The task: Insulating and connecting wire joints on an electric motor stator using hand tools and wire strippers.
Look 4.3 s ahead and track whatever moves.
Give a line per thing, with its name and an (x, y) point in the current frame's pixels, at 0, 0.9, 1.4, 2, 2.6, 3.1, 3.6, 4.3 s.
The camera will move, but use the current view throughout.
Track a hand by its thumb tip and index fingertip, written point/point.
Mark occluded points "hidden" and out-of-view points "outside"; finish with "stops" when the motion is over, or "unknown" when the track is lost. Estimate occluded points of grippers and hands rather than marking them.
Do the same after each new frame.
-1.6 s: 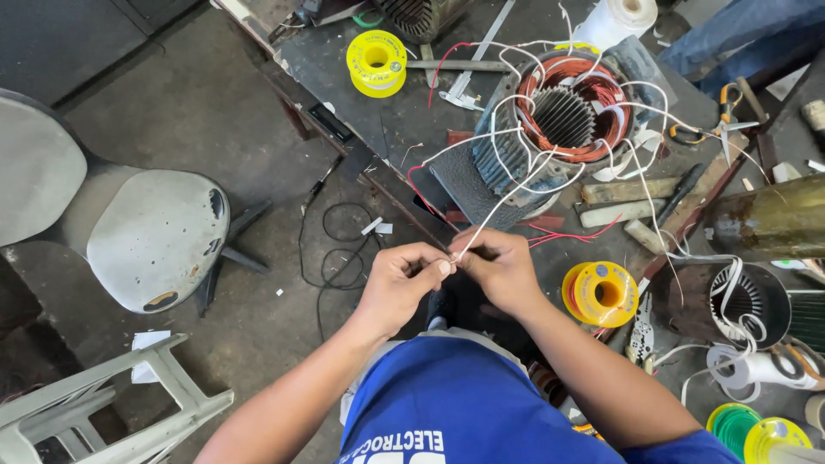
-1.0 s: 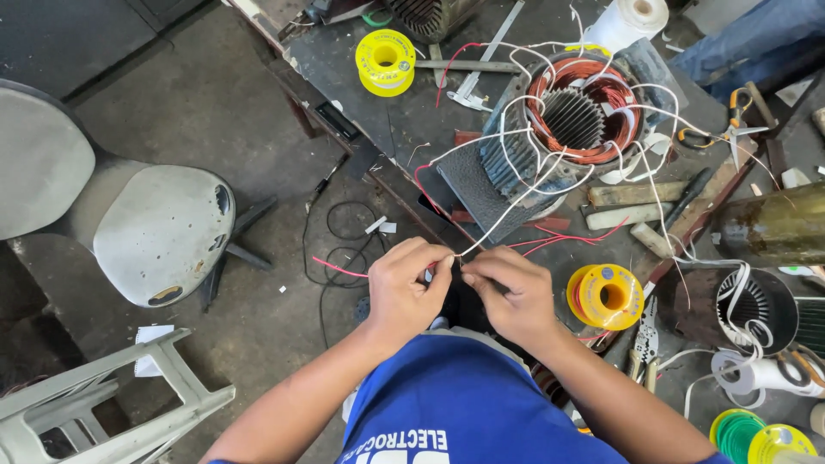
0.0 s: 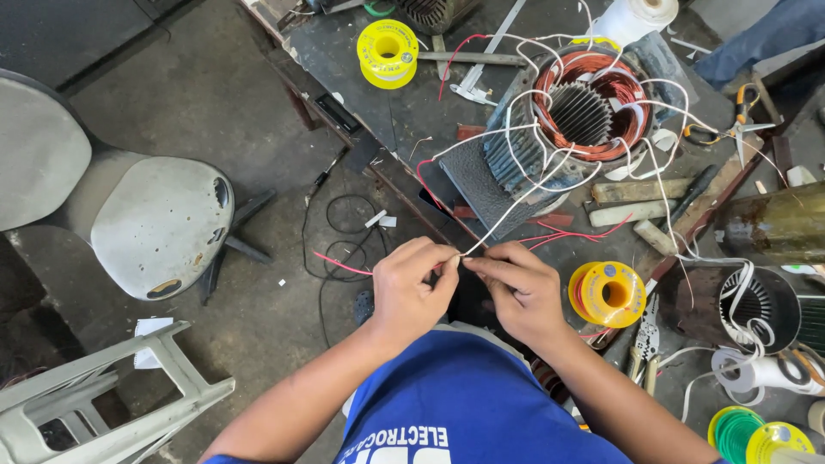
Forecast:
short red wire: (348, 268) (337, 259) (343, 268) (366, 277) (346, 265) (365, 297) (455, 311) (466, 317)
white sleeved lead wire: (511, 209) (507, 206) (462, 249) (516, 206) (521, 205) (517, 197) (522, 210) (531, 213)
left hand: (451, 254)/(458, 260) (449, 252)/(455, 261) (450, 259)/(450, 266) (454, 266)/(463, 268) (463, 262)/(460, 272) (467, 280)/(472, 275) (481, 282)/(491, 279) (490, 279)/(499, 276)
right hand: (479, 265)/(466, 262) (507, 232)/(494, 221) (459, 241)/(475, 241) (498, 302)/(482, 273) (468, 263)/(465, 260) (473, 265)/(474, 266) (528, 258)/(515, 255) (608, 425)/(634, 424)

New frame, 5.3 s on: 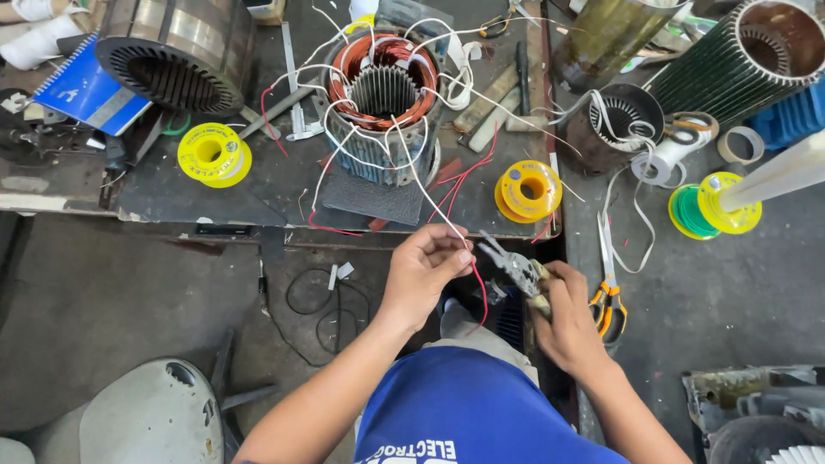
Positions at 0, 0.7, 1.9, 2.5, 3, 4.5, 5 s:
wire stripper with beige handles: (526, 277) (508, 244) (523, 231) (456, 273) (441, 279) (362, 246) (357, 241)
short red wire: (482, 291) (502, 285) (463, 285) (260, 325) (247, 344) (362, 341) (355, 335)
white sleeved lead wire: (420, 184) (422, 175) (407, 190) (371, 196) (363, 196) (372, 186) (366, 183)
left hand: (468, 253)/(464, 233) (482, 259)/(471, 234) (449, 256)/(446, 245) (336, 269)/(345, 284) (329, 264)/(336, 295) (361, 264)/(363, 271) (352, 259)/(353, 265)
right hand: (531, 304)/(541, 293) (537, 264)/(539, 244) (543, 262)/(544, 236) (485, 295)/(507, 295) (461, 301)/(482, 298) (347, 256)/(362, 245) (343, 248)/(359, 240)

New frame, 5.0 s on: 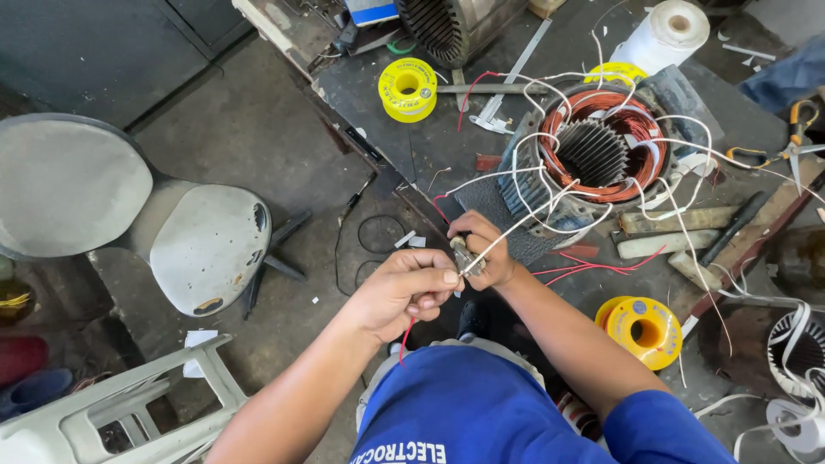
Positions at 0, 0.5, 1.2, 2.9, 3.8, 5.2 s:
wire stripper with beige handles: (465, 255) (497, 312) outside outside stops
short red wire: (407, 334) (414, 313) (422, 288) (431, 153) stops
short red wire: (562, 269) (562, 269) (562, 269) (562, 269) (562, 269) (515, 267)
white sleeved lead wire: (518, 224) (523, 224) (513, 221) (523, 195) (523, 195) hidden
left hand: (457, 278)/(453, 283) (459, 273)/(468, 273) (450, 264)/(452, 269) (444, 253)/(455, 247) (546, 287)/(555, 278) (553, 270)/(559, 271)
right hand: (453, 256)/(469, 258) (493, 321)/(495, 325) outside (465, 290)/(470, 246) (622, 281)/(626, 266) (576, 278)/(574, 285)

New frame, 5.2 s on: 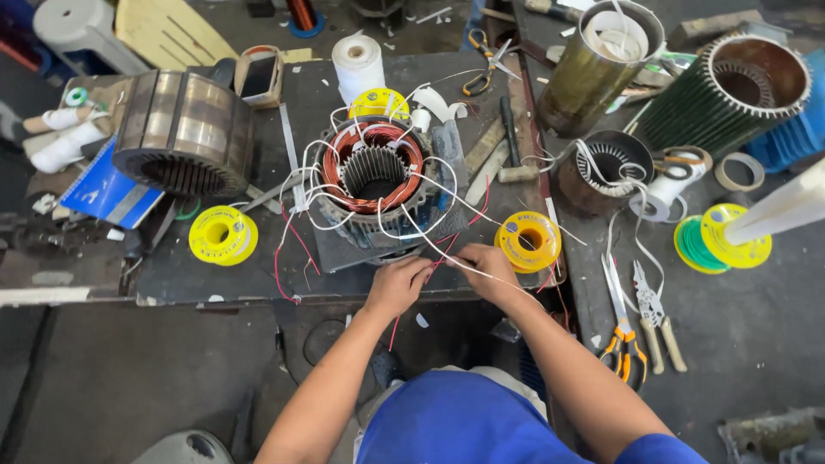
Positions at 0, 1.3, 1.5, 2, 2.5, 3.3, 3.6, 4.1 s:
short red wire: (415, 286) (418, 383) (418, 355) (503, 374) (397, 382) (368, 352) (364, 338) (353, 327)
white sleeved lead wire: (438, 250) (438, 250) (438, 250) (429, 266) (398, 267) (384, 273) (381, 273) (374, 265)
left hand: (430, 269)/(435, 266) (428, 371)/(430, 377) (410, 382)/(415, 371) (471, 320)/(483, 312) (382, 372)/(392, 372) (338, 389)/(347, 387) (333, 378)/(334, 364) (328, 356)/(332, 358)
right hand: (448, 261)/(452, 265) (436, 315)/(432, 315) (440, 316)/(437, 317) (509, 337)/(505, 332) (400, 354)/(389, 349) (363, 352)/(356, 343) (352, 343)/(349, 335) (354, 331)/(349, 324)

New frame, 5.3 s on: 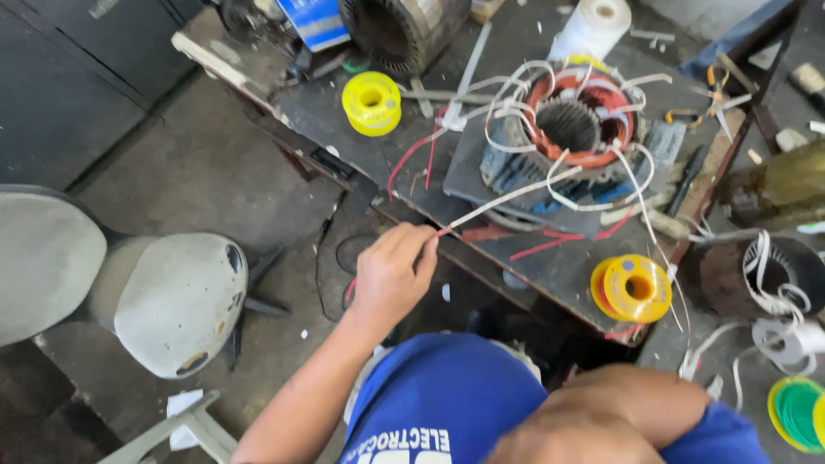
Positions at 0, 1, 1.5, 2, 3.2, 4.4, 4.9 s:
short red wire: (351, 290) (360, 281) (346, 268) (347, 268) (352, 220) (359, 254) (357, 245)
white sleeved lead wire: (505, 197) (514, 191) (510, 193) (509, 197) (540, 191) (558, 186) (550, 189)
left hand: (432, 234)/(435, 235) (442, 237)/(447, 236) (435, 234)/(437, 232) (435, 236)/(437, 235) (439, 231)/(445, 231) (449, 230)/(452, 240) (450, 239)/(453, 247)

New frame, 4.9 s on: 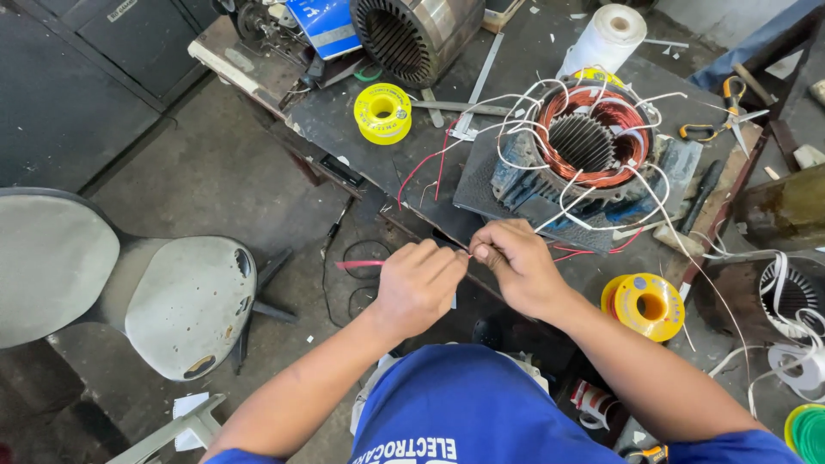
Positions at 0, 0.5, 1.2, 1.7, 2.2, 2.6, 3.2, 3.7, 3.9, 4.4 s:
short red wire: (366, 263) (446, 265) (467, 253) (447, 260) (367, 286) (468, 265) (440, 274) (469, 278) (478, 285) (377, 274)
white sleeved lead wire: (561, 213) (566, 212) (581, 203) (571, 214) (570, 214) (565, 220) (564, 218) (555, 221) (542, 232) (535, 226)
left hand: (459, 259)/(462, 266) (460, 258)/(463, 268) (460, 252)/(465, 259) (464, 255)/(467, 264) (460, 259)/(464, 258) (465, 264)/(459, 267) (455, 277)/(453, 264) (463, 273)/(475, 271) (469, 278)/(480, 279) (473, 276)/(484, 270)
right hand: (474, 244)/(475, 253) (475, 255)/(478, 254) (497, 240)/(489, 237) (482, 254)/(478, 250) (484, 254)/(480, 248) (476, 262)/(470, 259) (480, 259)/(479, 264) (482, 286)/(477, 290) (491, 306)/(487, 310) (485, 300)/(481, 292)

